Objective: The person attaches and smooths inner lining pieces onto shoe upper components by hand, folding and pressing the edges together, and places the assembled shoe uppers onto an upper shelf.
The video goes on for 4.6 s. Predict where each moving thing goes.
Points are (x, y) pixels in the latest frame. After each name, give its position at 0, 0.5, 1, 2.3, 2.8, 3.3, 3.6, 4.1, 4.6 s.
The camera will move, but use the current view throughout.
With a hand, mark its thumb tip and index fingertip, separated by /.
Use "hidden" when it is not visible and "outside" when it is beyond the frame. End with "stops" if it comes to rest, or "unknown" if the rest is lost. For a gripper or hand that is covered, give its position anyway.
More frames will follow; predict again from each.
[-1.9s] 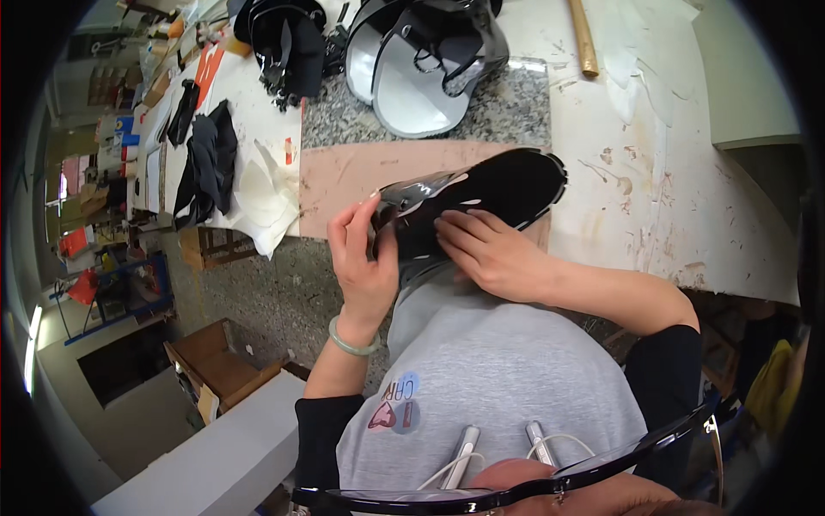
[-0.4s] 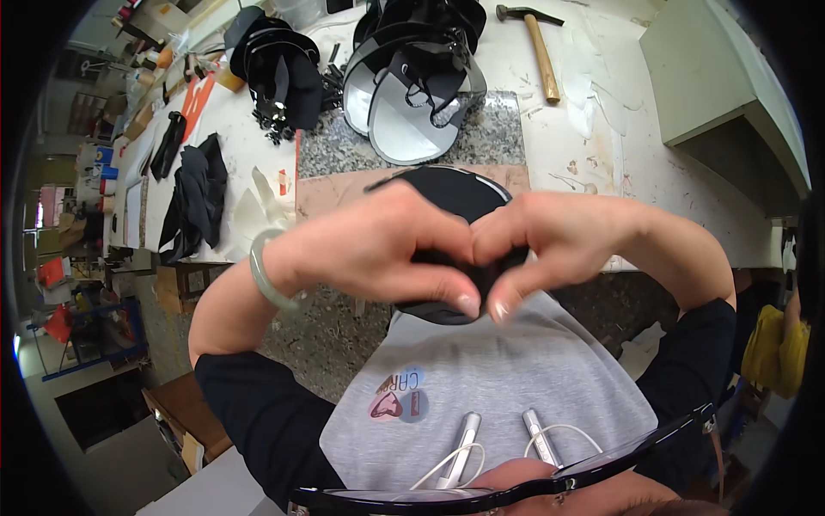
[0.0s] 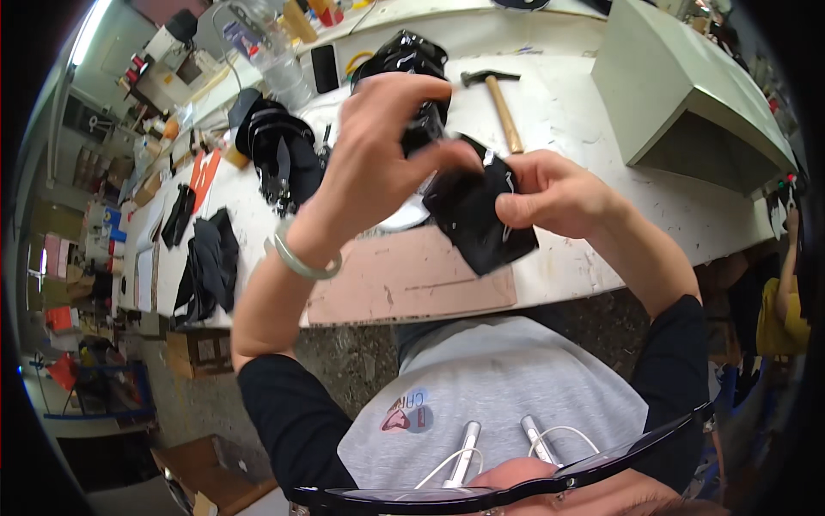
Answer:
glossy black shoe upper with black lining: (474, 206) (486, 149) (475, 184) (535, 224) (552, 230) (430, 229) (433, 220) (409, 202) (441, 238)
left hand: (470, 144)/(445, 95) (480, 187)/(474, 180) (445, 169)/(447, 161) (530, 306)/(513, 302) (495, 337)/(495, 316) (412, 228)/(434, 198) (425, 215)/(439, 212) (410, 219)/(416, 213) (437, 320)/(453, 291)
right hand: (498, 204)/(468, 204) (520, 142)/(507, 165) (514, 112)/(492, 135) (550, 286)/(541, 281) (574, 267)/(564, 251) (549, 261)/(525, 262) (518, 189)/(490, 214) (507, 207)/(490, 174) (513, 304)/(490, 292)

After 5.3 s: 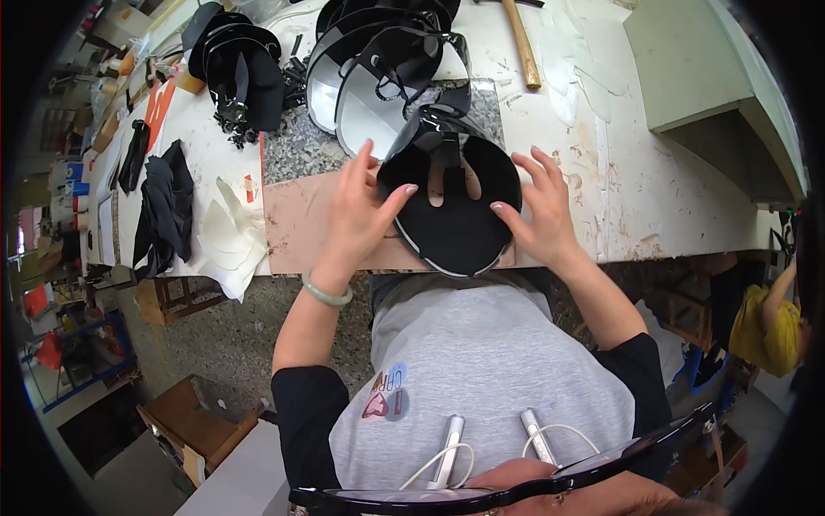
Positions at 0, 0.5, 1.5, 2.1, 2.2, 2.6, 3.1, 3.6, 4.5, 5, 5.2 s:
glossy black shoe upper with black lining: (451, 193) (471, 176) outside stops
black shoe upper with white and grey interior: (387, 93) (387, 93) (387, 93) (387, 93) (403, 99) (385, 131) (377, 95) stops
matte black lining piece: (246, 88) (246, 88) (246, 88) (246, 88) (246, 88) (246, 88) (246, 88) (238, 98) (379, 142) (393, 170) (394, 166)
left hand: (396, 178)/(382, 156) (391, 162)/(407, 158) (339, 149)/(309, 132) (338, 124)/(318, 109) (340, 114)/(331, 107) (372, 165)/(351, 139) (258, 139)/(239, 132) (209, 112)/(222, 104) (361, 181)/(348, 184) (386, 212)/(359, 205) (384, 207)/(358, 203)
right hand: (504, 203)/(514, 186) (532, 172)/(541, 151) outside (460, 79)/(478, 34) (476, 86)/(483, 52) (451, 52)/(431, 26) (431, 87)/(422, 63) (294, 85)/(313, 97) (428, 147)/(430, 141) (441, 189)/(446, 170) (441, 181)/(455, 163)

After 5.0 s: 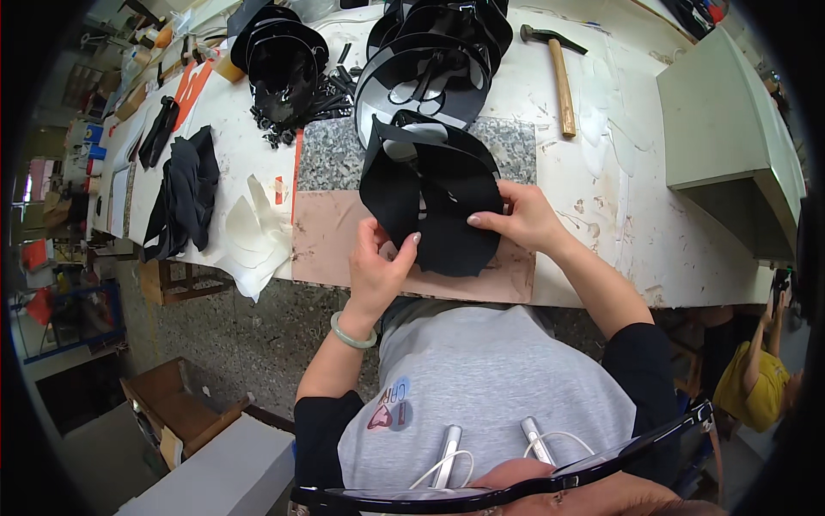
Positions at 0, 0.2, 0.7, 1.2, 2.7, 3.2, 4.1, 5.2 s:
black shoe upper with white and grey interior: (445, 126) (445, 126) (445, 126) (445, 126) (445, 126) (445, 126) (436, 146) (433, 209)
matte black lining piece: (432, 200) (432, 195) (430, 194) (429, 194) (427, 193) (427, 197) (420, 189) (427, 181)
left hand: (416, 238)/(391, 227) (414, 231)/(389, 224) (411, 223)/(384, 219) (409, 227)/(383, 210) (411, 221)/(384, 222) (413, 223)/(394, 215) (398, 215)/(388, 199) (420, 215)/(377, 190)
right hand: (472, 223)/(478, 205) (472, 215)/(487, 198) (474, 216)/(479, 194) (472, 215)/(485, 198) (472, 215)/(483, 198) (477, 236)/(478, 218) (446, 253)/(428, 235) (444, 181)/(443, 160)

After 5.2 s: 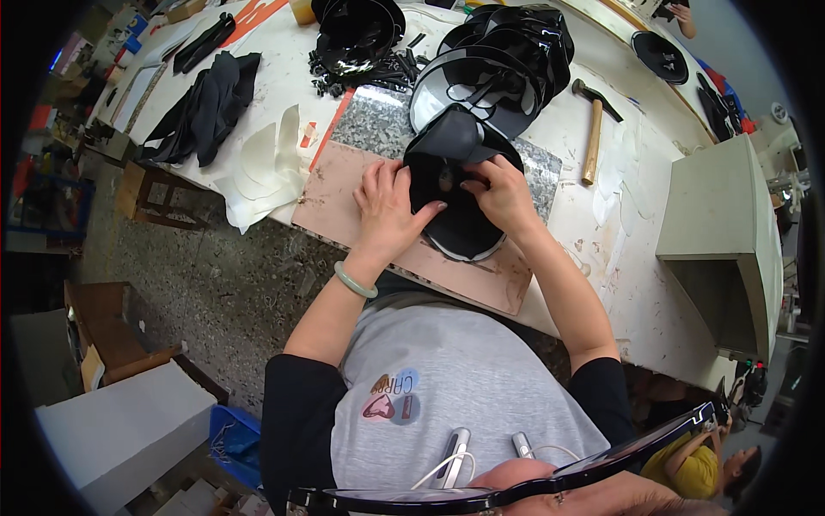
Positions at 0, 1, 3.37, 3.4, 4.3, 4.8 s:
black shoe upper with white and grey interior: (462, 200) (465, 202) (451, 201) (448, 205) stops
matte black lining piece: (456, 178) (459, 175) (480, 210) (477, 213) (469, 217) (468, 210)
left hand: (437, 207)/(405, 170) (461, 223)/(444, 181) (411, 196)/(425, 187) (411, 203)/(426, 196) (427, 232)/(435, 215) (423, 235)/(425, 211)
right hand: (468, 185)/(474, 166) (468, 174)/(469, 164) (460, 273)/(479, 271) (461, 273)/(478, 273) (466, 266)/(476, 271) (464, 259)/(476, 261)

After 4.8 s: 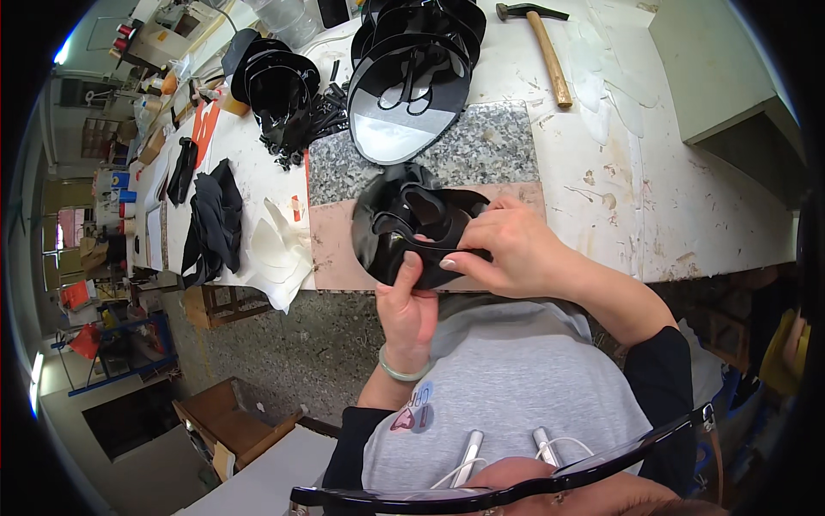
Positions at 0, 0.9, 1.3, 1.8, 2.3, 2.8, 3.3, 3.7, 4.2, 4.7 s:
black shoe upper with white and grey interior: (412, 226) (404, 234) (400, 241) (424, 249) (418, 251) (404, 238) (424, 283) (425, 283) (437, 298) (429, 297)
matte black lining piece: (438, 213) (426, 234) (419, 260) (435, 281) (428, 285) (414, 270) (419, 300) (420, 300) (401, 267) (368, 276)
left hand: (409, 257)/(404, 233) (386, 292)/(392, 273) (376, 289)/(385, 258) (428, 340)/(424, 320) (421, 345)/(415, 328) (411, 341)/(400, 335) (410, 341)/(395, 333) (409, 340)/(405, 333) (417, 329)/(401, 324) (416, 331)/(395, 325)
right hand: (452, 264)/(470, 257) (442, 311)/(454, 281) (447, 315)/(449, 285) (471, 333)/(469, 309) (447, 322)/(468, 301) (444, 312)/(462, 291) (451, 302)/(466, 284) (455, 303)/(463, 291) (453, 300)/(447, 289) (467, 305)/(433, 271)

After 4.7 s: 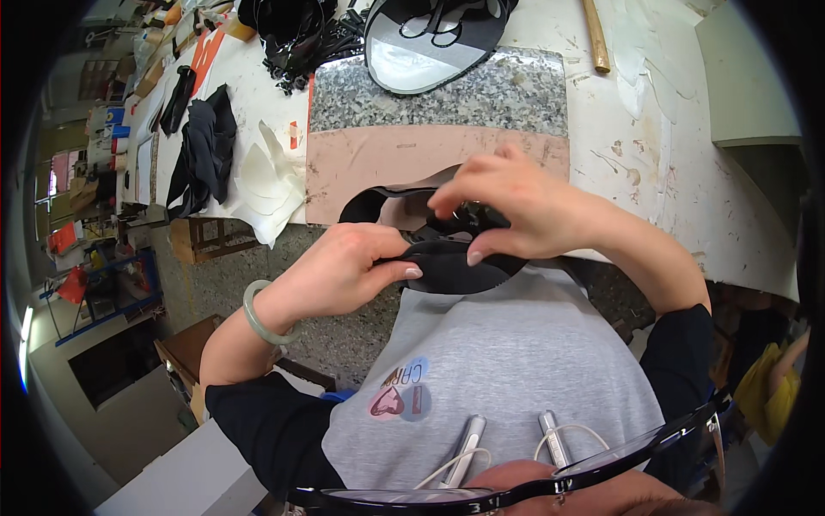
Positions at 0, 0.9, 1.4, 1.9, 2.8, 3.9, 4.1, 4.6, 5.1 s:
black shoe upper with white and grey interior: (436, 241) (470, 208) (466, 207) (469, 203) (466, 194) (462, 196) (462, 195) (467, 202) (468, 205)
matte black lining piece: (369, 209) (481, 230) (485, 218) (494, 218) (484, 197) (482, 201) (478, 194) (492, 213) (496, 218)
left hand: (415, 278)/(392, 269) (423, 134)/(425, 132) (449, 131)/(448, 142) (430, 191)/(442, 152) (416, 161)/(421, 141) (431, 149)/(421, 143) (429, 147)/(421, 140) (436, 137)/(424, 138) (440, 141)/(437, 127)
right hand: (477, 257)/(445, 212) (493, 168)/(493, 140) (481, 155)/(486, 148) (481, 184)/(473, 153) (491, 150)/(481, 131) (476, 235)/(438, 178) (489, 219)/(462, 157) (452, 162)/(457, 131) (447, 175)/(452, 152)

